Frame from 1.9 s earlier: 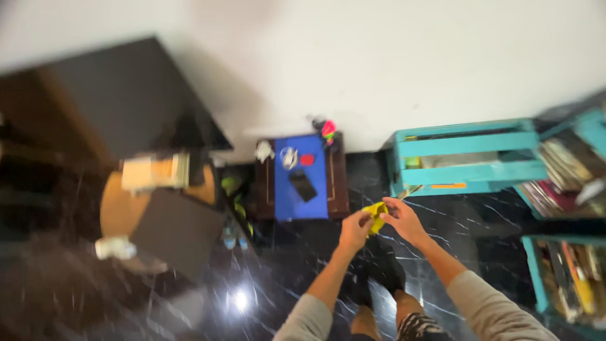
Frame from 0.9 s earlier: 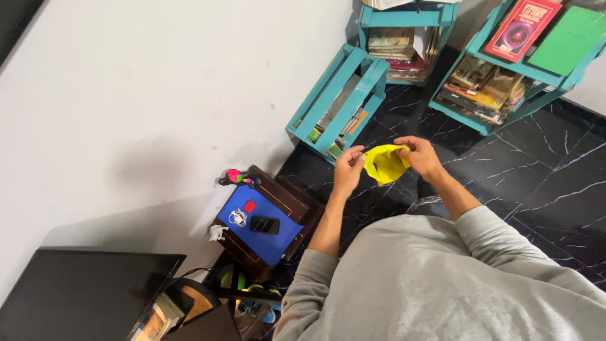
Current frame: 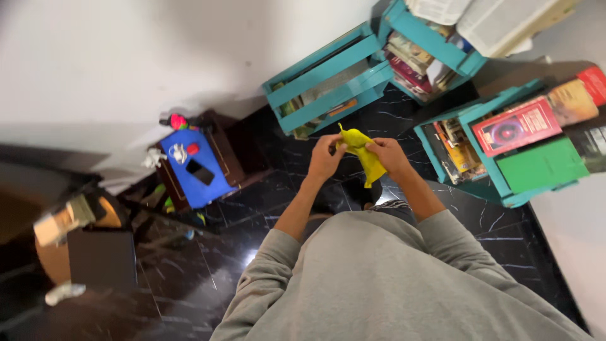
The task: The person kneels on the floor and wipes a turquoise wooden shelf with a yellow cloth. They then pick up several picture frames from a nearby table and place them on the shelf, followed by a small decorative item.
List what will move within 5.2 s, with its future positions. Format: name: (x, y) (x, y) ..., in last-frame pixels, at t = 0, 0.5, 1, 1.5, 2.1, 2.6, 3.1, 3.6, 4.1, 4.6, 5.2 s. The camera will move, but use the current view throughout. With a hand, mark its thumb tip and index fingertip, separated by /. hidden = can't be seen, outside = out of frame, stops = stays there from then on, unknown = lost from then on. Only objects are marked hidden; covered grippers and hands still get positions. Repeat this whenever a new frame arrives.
yellow cloth: (365, 154) (349, 151) (332, 129) (290, 122) (342, 89) (304, 113) (321, 96) (331, 98) (327, 102) (319, 107) (318, 108)
left hand: (346, 145)/(341, 135) (345, 146)/(343, 139) (310, 134)/(309, 130) (283, 130)/(282, 126) (292, 113)/(285, 106) stops
right hand: (365, 143)/(364, 142) (356, 137)/(363, 122) (333, 128)/(336, 119) (294, 127)/(287, 125) (349, 97)/(341, 91) (309, 113)/(299, 111) (327, 98)/(318, 97) (333, 97)/(329, 96) (330, 103)/(325, 103) (322, 107)/(315, 107) (321, 107)/(315, 107)

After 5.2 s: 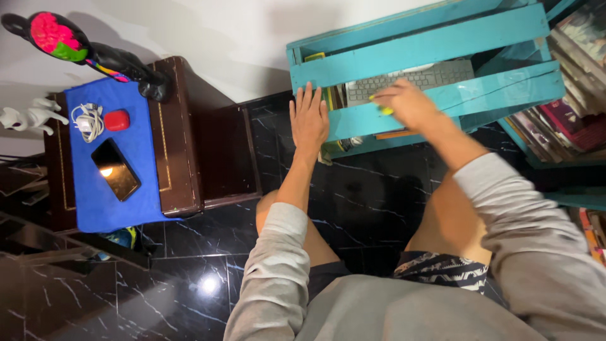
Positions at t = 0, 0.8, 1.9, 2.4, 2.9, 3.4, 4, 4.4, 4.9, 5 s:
yellow cloth: (383, 106) (414, 100) (500, 77) (401, 95) (515, 68) (389, 89) (502, 67) (457, 70) (483, 75) (505, 71)
right hand: (390, 106)/(376, 102) (418, 101)/(407, 96) (496, 84)/(500, 78) (408, 113)/(399, 93) (516, 83)/(516, 76) (390, 104)/(385, 94) (503, 86)/(498, 79) (450, 91)/(446, 78) (494, 99)/(485, 87) (521, 96)/(505, 79)

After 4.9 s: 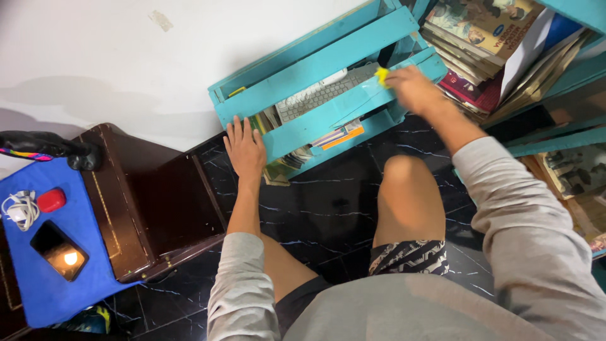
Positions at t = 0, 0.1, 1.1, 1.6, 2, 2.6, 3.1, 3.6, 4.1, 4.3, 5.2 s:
yellow cloth: (383, 76) (400, 68) (310, 123) (297, 115) (290, 117) (286, 133) (293, 129) (283, 145) (282, 131) (287, 123) (296, 138)
left hand: (253, 128)/(244, 117) (258, 129)/(248, 117) (287, 132)/(282, 118) (292, 127)/(289, 118) (273, 122)/(274, 119) (276, 117)/(277, 111) (282, 122)/(279, 108) (283, 115)/(282, 120) (285, 131)/(280, 117) (276, 134)/(279, 127) (256, 125)/(257, 120)
right hand: (398, 92)/(388, 85) (419, 85)/(402, 74) (310, 116)/(303, 108) (307, 125)/(295, 98) (300, 112)/(300, 111) (293, 127)/(290, 115) (299, 118)/(300, 112) (286, 132)/(286, 119) (288, 114)/(290, 116) (294, 100)/(292, 102) (310, 104)/(316, 95)

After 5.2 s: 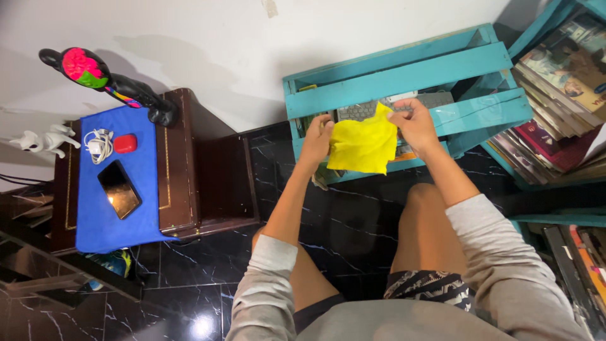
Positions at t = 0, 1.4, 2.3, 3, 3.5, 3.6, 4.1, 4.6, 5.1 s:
yellow cloth: (363, 143) (348, 132) (338, 151) (358, 88) (339, 82) (362, 95) (400, 74) (316, 86) (393, 67)
left hand: (330, 121)/(329, 117) (325, 148)/(311, 125) (307, 109)/(300, 96) (307, 116)/(303, 100) stops
right hand: (387, 114)/(394, 107) (356, 160)/(357, 159) (340, 141)/(343, 132) (365, 79)/(370, 77) (349, 92)/(337, 88) (365, 90)/(353, 84) (383, 85)/(403, 61) (330, 104)/(314, 93) (409, 88)/(393, 67)

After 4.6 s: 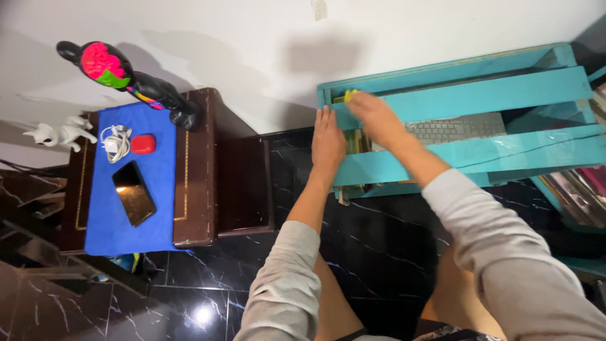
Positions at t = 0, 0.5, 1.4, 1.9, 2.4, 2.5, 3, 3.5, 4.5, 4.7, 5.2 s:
yellow cloth: (350, 97) (437, 80) (474, 70) (391, 102) (469, 73) (412, 86) (537, 73) (423, 93) (467, 115) (384, 151) (446, 149)
left hand: (335, 128)/(332, 110) (337, 127)/(333, 110) (336, 127)/(332, 109) (334, 128)/(330, 111) (347, 126)/(350, 104) (354, 129)/(359, 107) (359, 128)/(360, 113) (359, 127)/(360, 113) (357, 128)/(358, 112) (368, 151)/(367, 131) (376, 176)/(370, 152)
right hand: (363, 117)/(347, 104) (452, 105)/(437, 81) (478, 90)/(473, 76) (415, 118)/(398, 109) (485, 105)/(485, 80) (427, 110)/(420, 91) (534, 79)/(531, 76) (437, 113)/(418, 98) (482, 137)/(467, 114) (403, 170)/(383, 152) (461, 164)/(446, 156)

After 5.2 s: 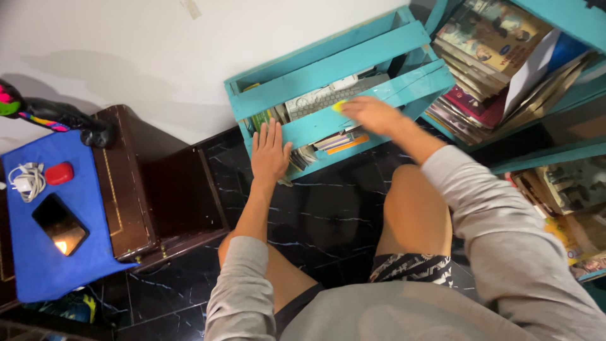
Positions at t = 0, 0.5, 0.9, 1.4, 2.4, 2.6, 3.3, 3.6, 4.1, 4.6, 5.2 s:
yellow cloth: (340, 106) (352, 87) (361, 97) (404, 76) (295, 110) (261, 130) (343, 96) (278, 79) (269, 76) (279, 63) (350, 41)
left hand: (291, 143)/(279, 123) (304, 156)/(278, 123) (306, 157)/(279, 124) (293, 159)/(276, 128) (268, 160)/(257, 142) (267, 161)/(258, 143) (262, 157)/(257, 149) (268, 112)/(249, 94) (266, 106)/(249, 92) (264, 102)/(249, 89) (262, 103)/(250, 89)
right hand: (355, 116)/(342, 112) (361, 108)/(351, 96) (373, 115)/(358, 103) (415, 92)/(402, 71) (297, 127)/(285, 115) (266, 149)/(251, 141) (357, 107)/(348, 102) (303, 95)/(283, 80) (288, 95)/(273, 89) (281, 57)/(282, 59) (366, 53)/(356, 45)

